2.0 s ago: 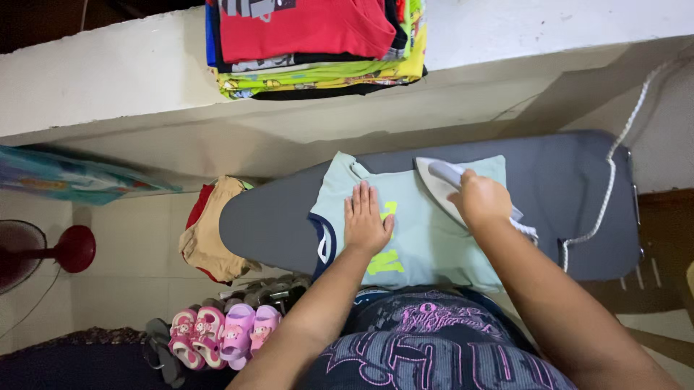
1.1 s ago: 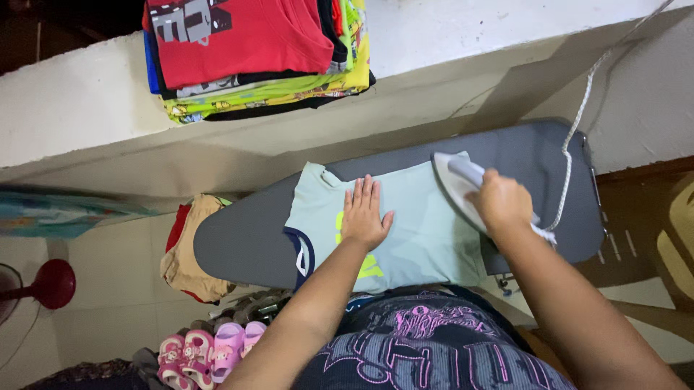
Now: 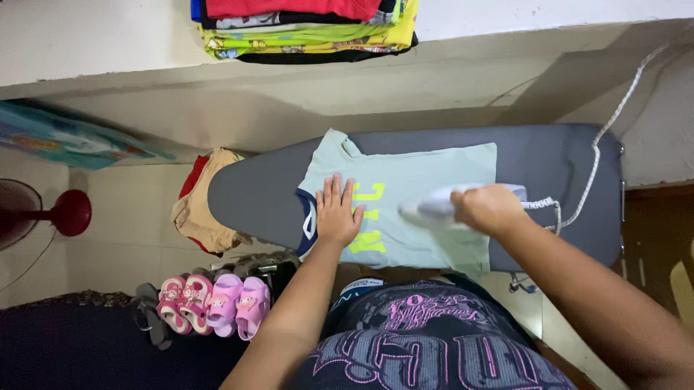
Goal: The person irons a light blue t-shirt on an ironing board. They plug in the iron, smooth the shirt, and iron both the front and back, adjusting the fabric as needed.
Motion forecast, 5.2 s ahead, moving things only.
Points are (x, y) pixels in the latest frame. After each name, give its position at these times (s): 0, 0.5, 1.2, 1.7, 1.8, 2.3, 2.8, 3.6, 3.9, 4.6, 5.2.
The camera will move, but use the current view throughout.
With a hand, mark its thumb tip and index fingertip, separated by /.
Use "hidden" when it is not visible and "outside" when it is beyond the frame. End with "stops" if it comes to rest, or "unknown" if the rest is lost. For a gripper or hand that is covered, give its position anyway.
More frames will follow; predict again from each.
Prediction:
white and grey clothes iron: (461, 206) (457, 201) (378, 184) (385, 182) (355, 183) (357, 187) (342, 190) (335, 189) (363, 192) (386, 207) (385, 214)
left hand: (361, 208)/(349, 180) (361, 208)/(349, 180) (327, 163)/(320, 164) (326, 164)/(317, 158) (321, 164)/(314, 157) (302, 194)/(294, 192) (288, 201)/(284, 195) (290, 201)/(284, 196) (290, 200)/(284, 194) (308, 211)/(297, 193) (306, 241)/(312, 217)
right hand: (457, 216)/(462, 205) (458, 204)/(460, 196) (379, 191)/(383, 176) (380, 195)/(391, 178) (354, 195)/(361, 179) (354, 198)/(363, 181) (338, 202)/(345, 184) (328, 201)/(335, 182) (359, 204)/(368, 186) (382, 220)/(389, 202) (384, 221)/(387, 211)

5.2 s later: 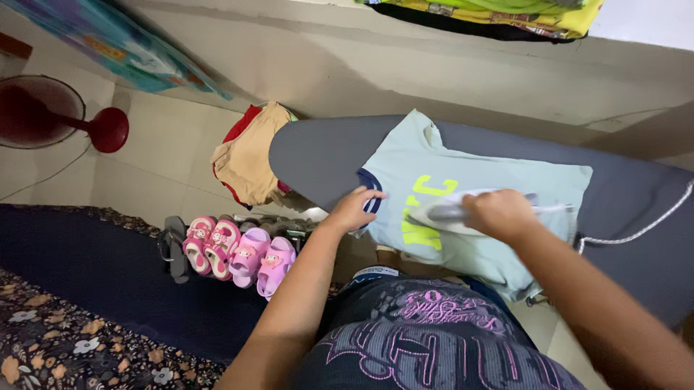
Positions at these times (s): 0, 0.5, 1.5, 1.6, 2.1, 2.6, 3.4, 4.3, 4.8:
white and grey clothes iron: (472, 212) (455, 215) (524, 221) (496, 235) (538, 223) (566, 201) outside outside outside
light blue NYC t-shirt: (468, 212) (469, 212) (473, 209) (469, 202) (469, 202) (469, 202) (476, 206) (488, 181) (516, 136)
left hand: (371, 219)/(383, 197) (373, 224)/(376, 184) (385, 207)/(376, 179) (398, 196)/(394, 170) (428, 199)/(421, 165) (429, 197)/(423, 164) (397, 171)/(397, 161) (398, 168)/(365, 146) (388, 111)/(394, 103)
right hand: (469, 219)/(474, 210) (450, 225)/(457, 210) (501, 224)/(518, 212) (479, 239)/(494, 227) (510, 230)/(528, 220) (529, 202)/(546, 198) (627, 192)/(644, 184) (561, 222)/(595, 211) (626, 162)/(638, 150)

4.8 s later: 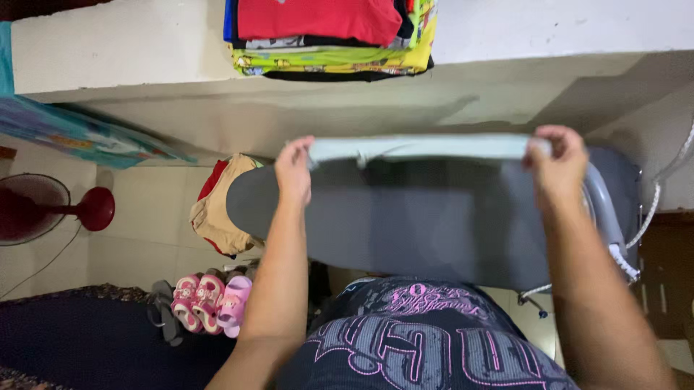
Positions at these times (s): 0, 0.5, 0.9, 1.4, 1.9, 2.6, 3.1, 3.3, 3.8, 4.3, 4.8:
white and grey clothes iron: (599, 211) (599, 211) (599, 211) (599, 211) (599, 211) (493, 192) (450, 210) (454, 231) (443, 243) (457, 256) (463, 169)
light blue NYC t-shirt: (421, 147) (420, 187) (416, 192) (414, 192) (417, 192) (421, 197) (409, 197) (408, 197) (406, 195) (409, 196) (416, 194)
left hand: (306, 148)/(311, 139) (335, 236)/(321, 208) (335, 257)/(320, 229) (383, 198)/(384, 178) (410, 198)/(397, 168) (347, 211)/(325, 200) (360, 256)/(360, 253) (357, 256)/(355, 253) (357, 257)/(359, 252) (367, 257)/(361, 249) (408, 224)/(391, 190)
right hand: (528, 150)/(536, 136) (502, 231)/(503, 222) (499, 248)/(502, 234) (499, 245)/(503, 240) (493, 231)/(494, 223) (466, 197)/(492, 182) (444, 213)/(455, 198) (453, 238)/(459, 223) (439, 247)/(448, 234) (453, 261)/(461, 249) (449, 171)/(466, 157)

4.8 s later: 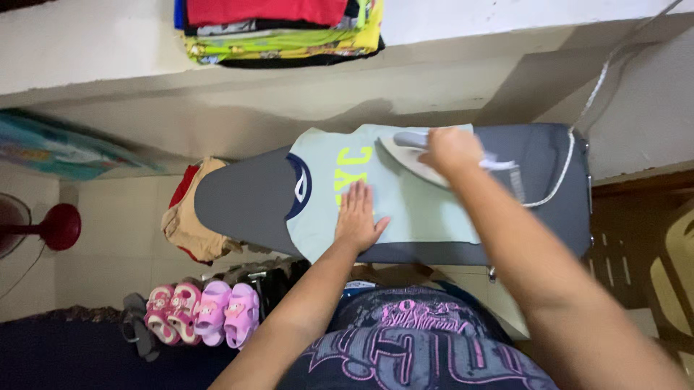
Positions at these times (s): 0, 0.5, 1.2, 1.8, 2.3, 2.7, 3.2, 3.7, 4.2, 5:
white and grey clothes iron: (430, 156) (479, 206) (457, 210) (407, 228) (369, 227) (357, 231) (346, 215) (321, 223) (334, 223) (389, 201)
light blue NYC t-shirt: (390, 190) (390, 190) (390, 190) (397, 190) (380, 191) (379, 197) (374, 191) (374, 194) (381, 192) (381, 194)
left hand: (385, 218)/(367, 187) (373, 213)/(359, 185) (342, 205)/(325, 182) (300, 234)/(290, 231) (298, 252)/(281, 224) (292, 255)/(277, 224) (291, 257)/(276, 224) (293, 260)/(275, 221) (298, 257)/(284, 223) (293, 249)/(285, 227)
right hand: (421, 163)/(435, 148) (465, 205)/(486, 202) (446, 212)/(461, 204) (402, 237)/(413, 225) (362, 234)/(371, 219) (353, 237)/(362, 225) (346, 222)/(353, 208) (325, 231)/(330, 214) (337, 230)/(340, 215) (387, 208)/(401, 192)

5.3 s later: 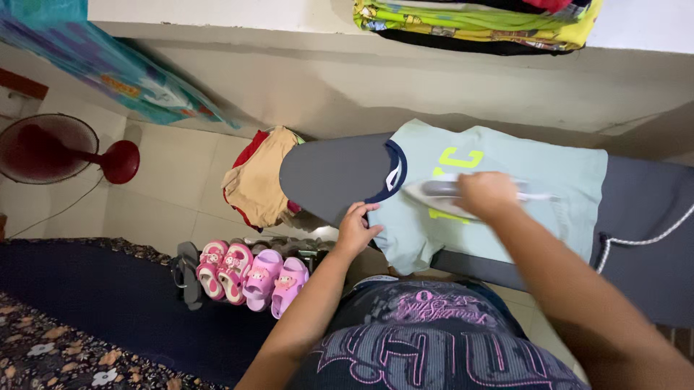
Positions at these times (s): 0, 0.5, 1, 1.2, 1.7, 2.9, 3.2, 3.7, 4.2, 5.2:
white and grey clothes iron: (464, 196) (493, 203) (554, 232) (492, 243) (480, 241) (493, 235) (594, 223) (511, 181) (669, 219) (674, 211)
light blue NYC t-shirt: (488, 197) (490, 197) (484, 192) (480, 191) (477, 187) (474, 193) (474, 193) (474, 193) (474, 193) (493, 244)
left hand: (381, 229)/(377, 207) (385, 227)/(382, 207) (430, 253)/(432, 245) (416, 251)/(418, 245) (416, 250)/(415, 244) (432, 188)/(432, 168) (445, 194)/(429, 159) (438, 189)/(422, 157) (439, 191)/(427, 159) (344, 245)/(358, 231)
right hand: (455, 207)/(468, 192) (482, 209)/(498, 195) (543, 239)/(560, 224) (489, 253)/(497, 242) (472, 249)/(484, 239) (486, 240)/(499, 233) (577, 213)/(602, 216) (501, 181)/(517, 178) (656, 205)/outside (688, 294)/(675, 290)

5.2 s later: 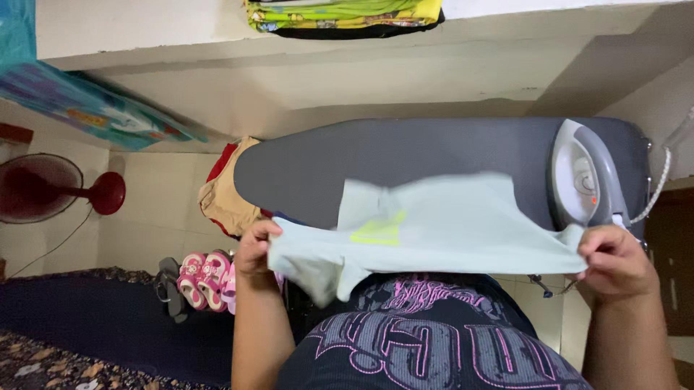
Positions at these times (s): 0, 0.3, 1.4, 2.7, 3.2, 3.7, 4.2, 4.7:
light blue NYC t-shirt: (423, 230) (416, 197) (423, 195) (417, 205) (430, 205) (408, 195) (399, 194) (384, 200)
left hand: (263, 246)/(279, 232) (289, 157)/(289, 124) (332, 245)/(317, 237) (338, 153)/(352, 148) (352, 137)/(345, 129) (427, 192)/(426, 158) (467, 200)/(479, 169) (464, 181)/(483, 159)
right hand: (593, 256)/(582, 254) (542, 169)/(539, 149) (504, 252)/(520, 245) (466, 164)/(460, 158) (427, 148)/(419, 125) (495, 218)/(509, 221) (500, 241)/(504, 246) (463, 270)/(470, 273)

